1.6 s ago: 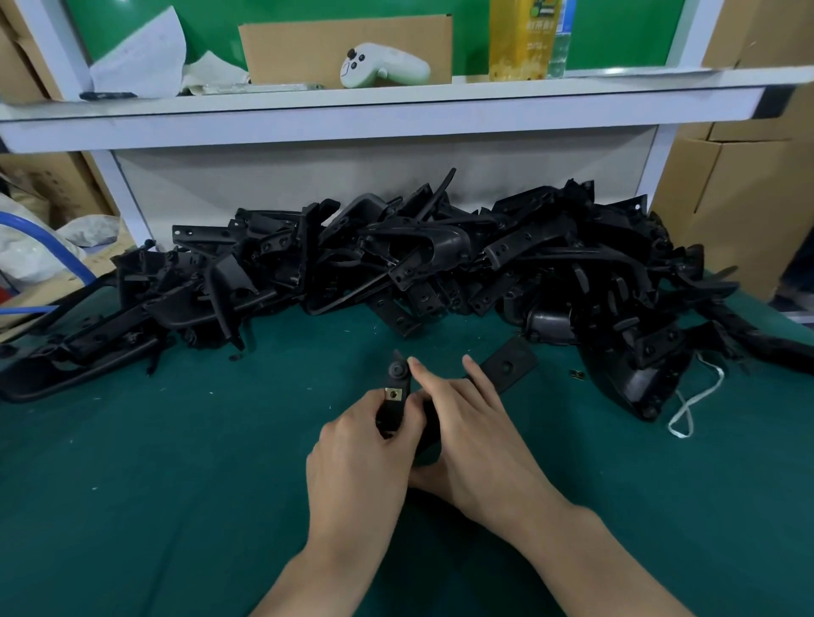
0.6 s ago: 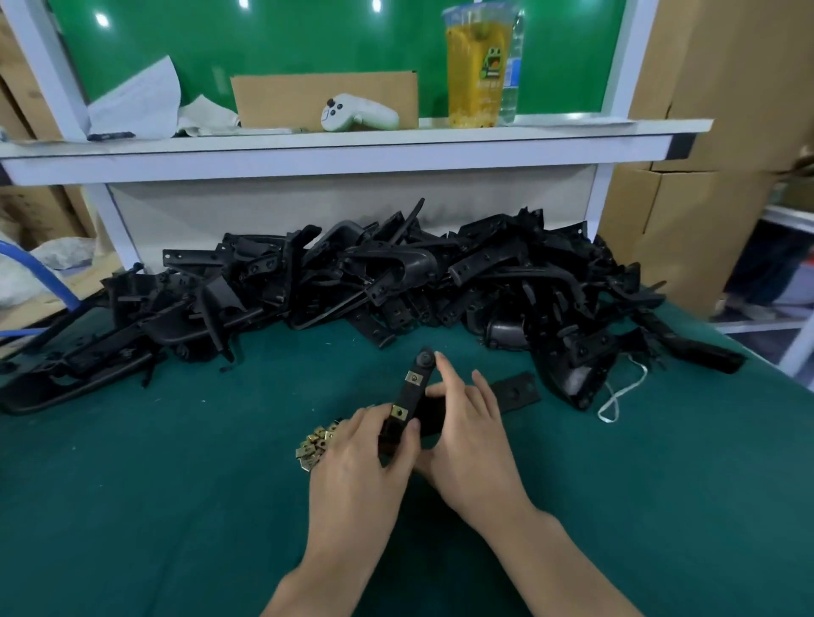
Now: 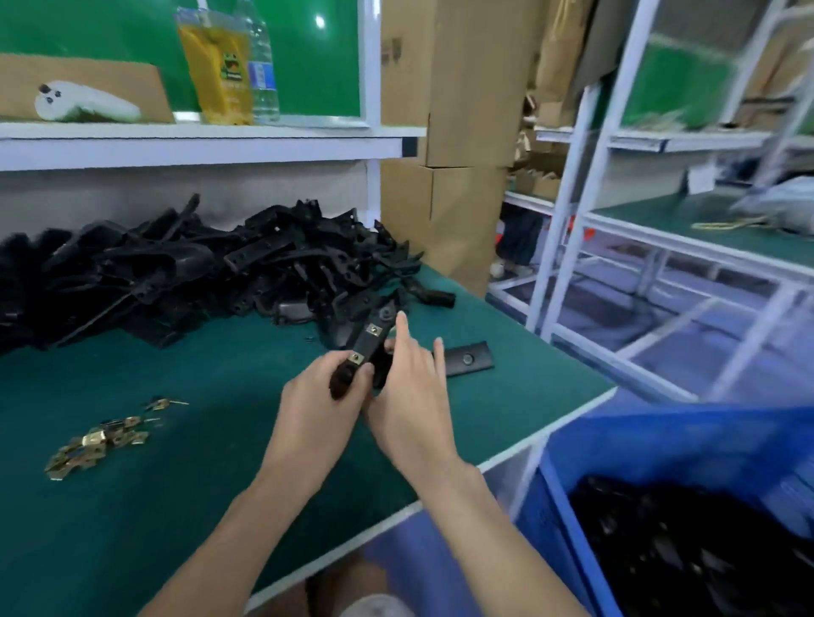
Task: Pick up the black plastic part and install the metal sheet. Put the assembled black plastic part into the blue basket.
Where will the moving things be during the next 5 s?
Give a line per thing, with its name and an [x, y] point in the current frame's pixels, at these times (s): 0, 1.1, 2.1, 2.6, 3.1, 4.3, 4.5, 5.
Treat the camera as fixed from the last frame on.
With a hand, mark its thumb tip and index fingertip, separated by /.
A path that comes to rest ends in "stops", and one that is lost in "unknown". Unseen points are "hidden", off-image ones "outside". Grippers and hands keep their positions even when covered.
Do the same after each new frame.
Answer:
black plastic bracket: [341, 324] [341, 324] [327, 314] [270, 286] [237, 334] [217, 340] stops
left hand: [367, 368]/[368, 378] [155, 437]/[100, 407] [159, 398]/[162, 388] [155, 392]/[153, 394] [154, 391]/[153, 399] [106, 366]/[120, 349] stops
right hand: [373, 377]/[409, 307] [224, 394]/[237, 343] [318, 326]/[337, 308] [285, 299]/[288, 300] [246, 347]/[252, 330] [242, 355]/[245, 334] [241, 354]/[243, 338] [239, 353]/[240, 340]

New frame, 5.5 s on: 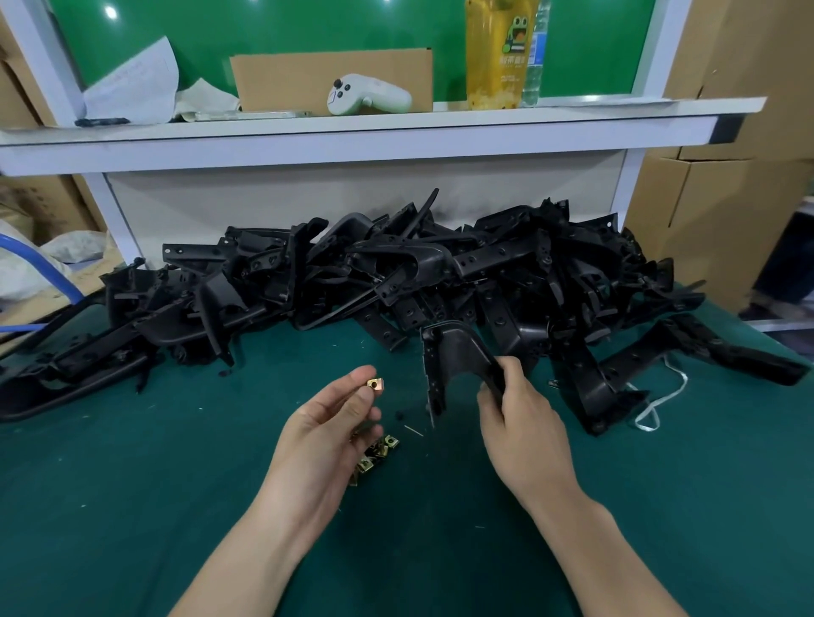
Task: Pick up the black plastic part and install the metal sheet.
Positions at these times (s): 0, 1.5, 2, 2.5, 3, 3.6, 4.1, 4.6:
black plastic bracket: [463, 355] [419, 432] [419, 434] [418, 436] [420, 430] [423, 431] [427, 433] [446, 409]
small brass metal clip: [375, 384] [383, 390] [391, 396] [395, 400] [399, 397] [404, 399] [411, 405] [446, 377]
left hand: [369, 397]/[378, 375] [372, 387]/[393, 397] [379, 396]/[394, 382] [387, 395]/[392, 390] [414, 419]/[400, 388] [422, 419]/[408, 399] [420, 423]/[415, 409] [389, 442]/[370, 399]
right hand: [479, 389]/[484, 376] [377, 481]/[402, 425] [376, 480]/[399, 422] [378, 485]/[398, 427] [397, 458]/[423, 447] [399, 455]/[419, 443] [399, 459]/[412, 439] [417, 428]/[443, 410]

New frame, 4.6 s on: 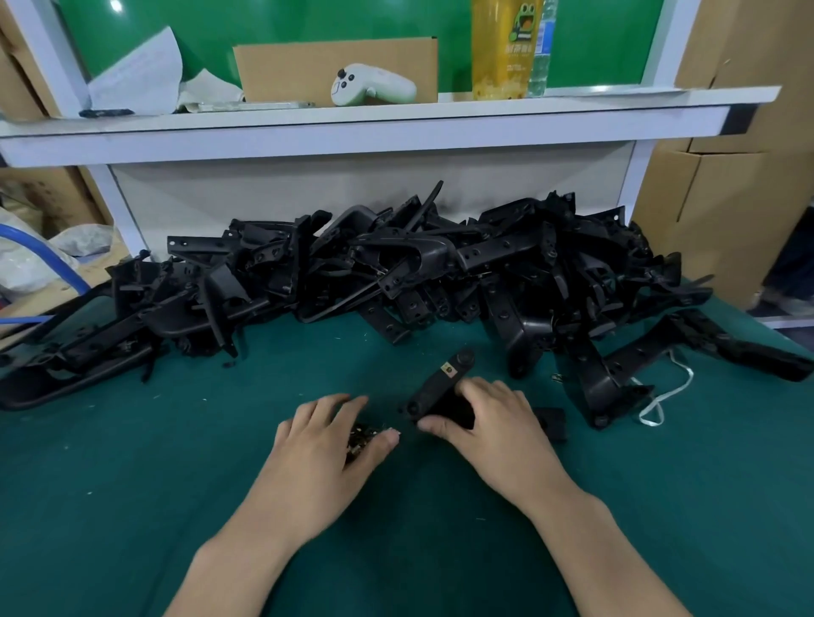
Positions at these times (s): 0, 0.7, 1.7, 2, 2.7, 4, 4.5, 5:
small brass metal clip: [448, 369] [452, 367] [458, 371] [455, 367] [461, 361] [466, 361] [466, 356] [466, 351]
left hand: [390, 433]/[372, 391] [377, 410]/[377, 417] [363, 384]/[374, 380] [401, 407]/[411, 402] [397, 409]/[412, 400] [394, 413]/[407, 406] [402, 399]/[408, 400] [401, 399]/[408, 388]
right hand: [419, 419]/[445, 403] [424, 417]/[450, 396] [402, 436]/[427, 405] [405, 424]/[427, 416] [415, 419]/[429, 417] [412, 421]/[417, 405] [410, 411]/[402, 408] [406, 407]/[407, 392]

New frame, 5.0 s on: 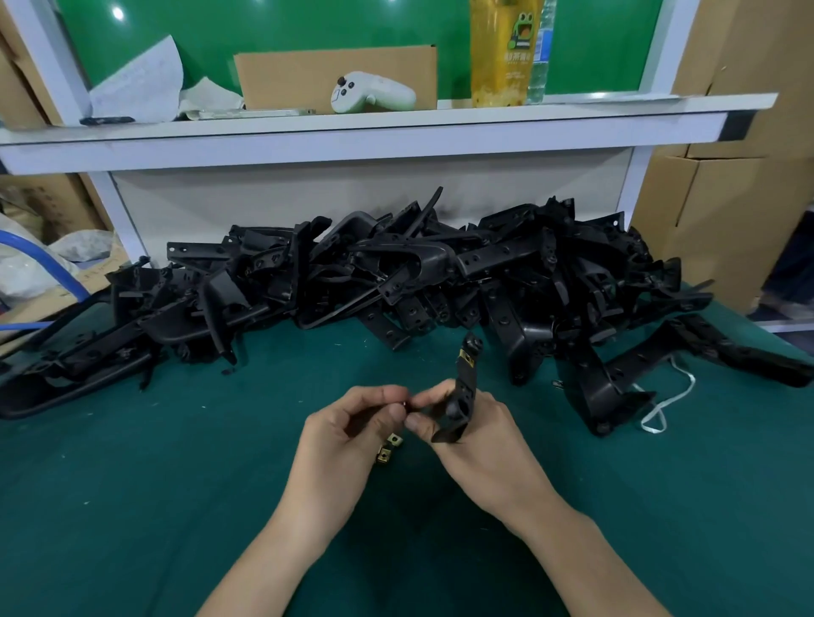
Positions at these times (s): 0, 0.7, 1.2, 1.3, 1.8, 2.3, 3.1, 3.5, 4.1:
black plastic bracket: [455, 407] [448, 408] [447, 407] [454, 403] [461, 401] [459, 401] [452, 396] [437, 410] [436, 414]
small brass metal clip: [467, 359] [454, 360] [453, 358] [463, 353] [466, 345] [462, 348] [451, 364] [447, 370] [445, 373]
small brass metal clip: [404, 405] [395, 406] hidden hidden hidden hidden [335, 378] [356, 383] [353, 377]
left hand: [401, 407]/[409, 397] [383, 402]/[391, 391] [390, 399]/[392, 389] [393, 398]/[401, 399] [389, 395]/[402, 399] [386, 391]/[405, 409] [325, 371]/[332, 383] [351, 381]/[364, 381] [349, 391]/[365, 374]
right hand: [407, 416]/[408, 400] [400, 418]/[392, 394] [400, 416]/[396, 400] [404, 412]/[403, 396] [402, 411]/[402, 399] [403, 407]/[400, 397] [431, 401]/[427, 399] [432, 428]/[439, 394] [409, 442]/[440, 408]

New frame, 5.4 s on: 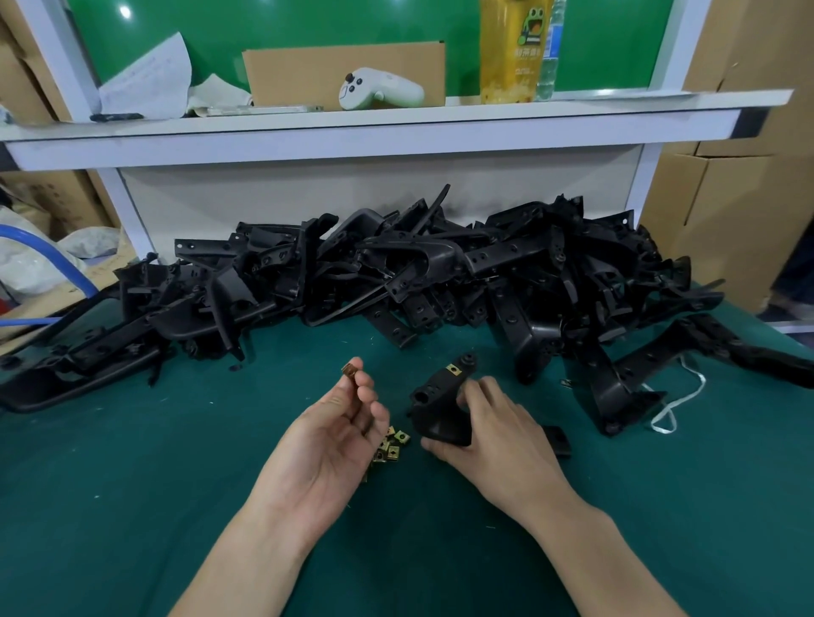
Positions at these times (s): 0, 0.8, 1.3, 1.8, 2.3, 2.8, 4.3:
black plastic bracket: [443, 411] [437, 424] [436, 426] [435, 427] [435, 426] [435, 422] [455, 400]
small brass metal clip: [453, 369] [434, 387] [432, 387] [430, 389] [432, 388] [434, 383] [468, 392]
small brass metal clip: [348, 370] [399, 410] [397, 409] [400, 414] hidden hidden [424, 401]
left hand: [358, 381]/[371, 362] [387, 391]/[400, 401] [385, 390]/[396, 399] [392, 396]/[401, 403] [393, 395]/[399, 403] [407, 408]/[403, 396] [427, 417]/[426, 391]
right hand: [418, 442]/[453, 406] [405, 455]/[428, 415] [402, 456]/[424, 416] [402, 456]/[425, 419] [401, 452]/[426, 422] [405, 447]/[427, 422] [437, 407]/[443, 383]

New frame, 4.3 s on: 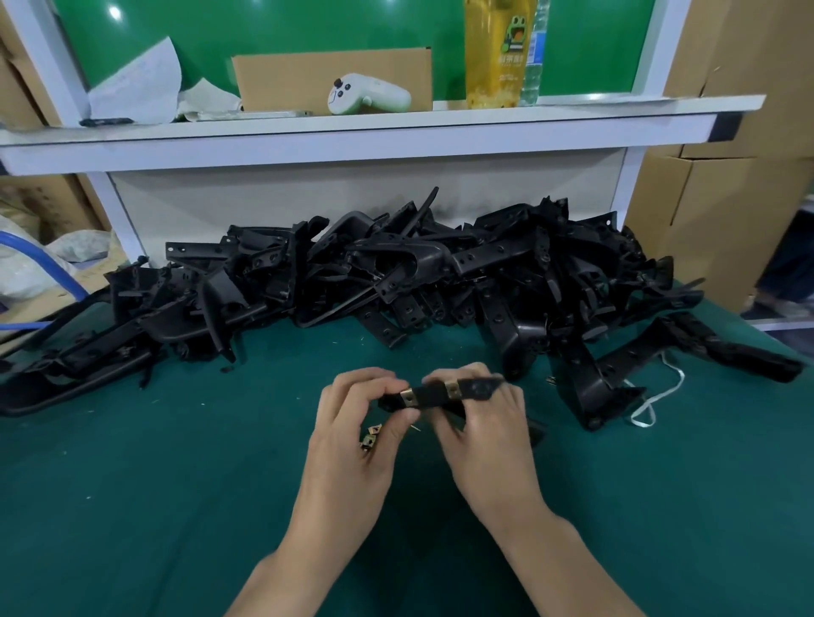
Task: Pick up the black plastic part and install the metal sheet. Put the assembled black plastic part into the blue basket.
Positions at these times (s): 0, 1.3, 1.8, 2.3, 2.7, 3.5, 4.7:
black plastic bracket: [440, 397] outside hidden hidden hidden hidden hidden
black plastic bracket: [598, 388] [598, 388] [598, 388] [598, 388] [598, 388] [561, 374] [479, 370]
left hand: [412, 413]/[410, 388] outside [759, 544]/[730, 473] [400, 463]/[352, 409] [419, 447]/[411, 389] [402, 457]/[400, 429] [376, 434]/[387, 427]
right hand: [424, 404]/[429, 381] outside outside [427, 423]/[439, 379] [398, 403]/[392, 351] [514, 388]/[526, 356] [459, 389]/[461, 356]

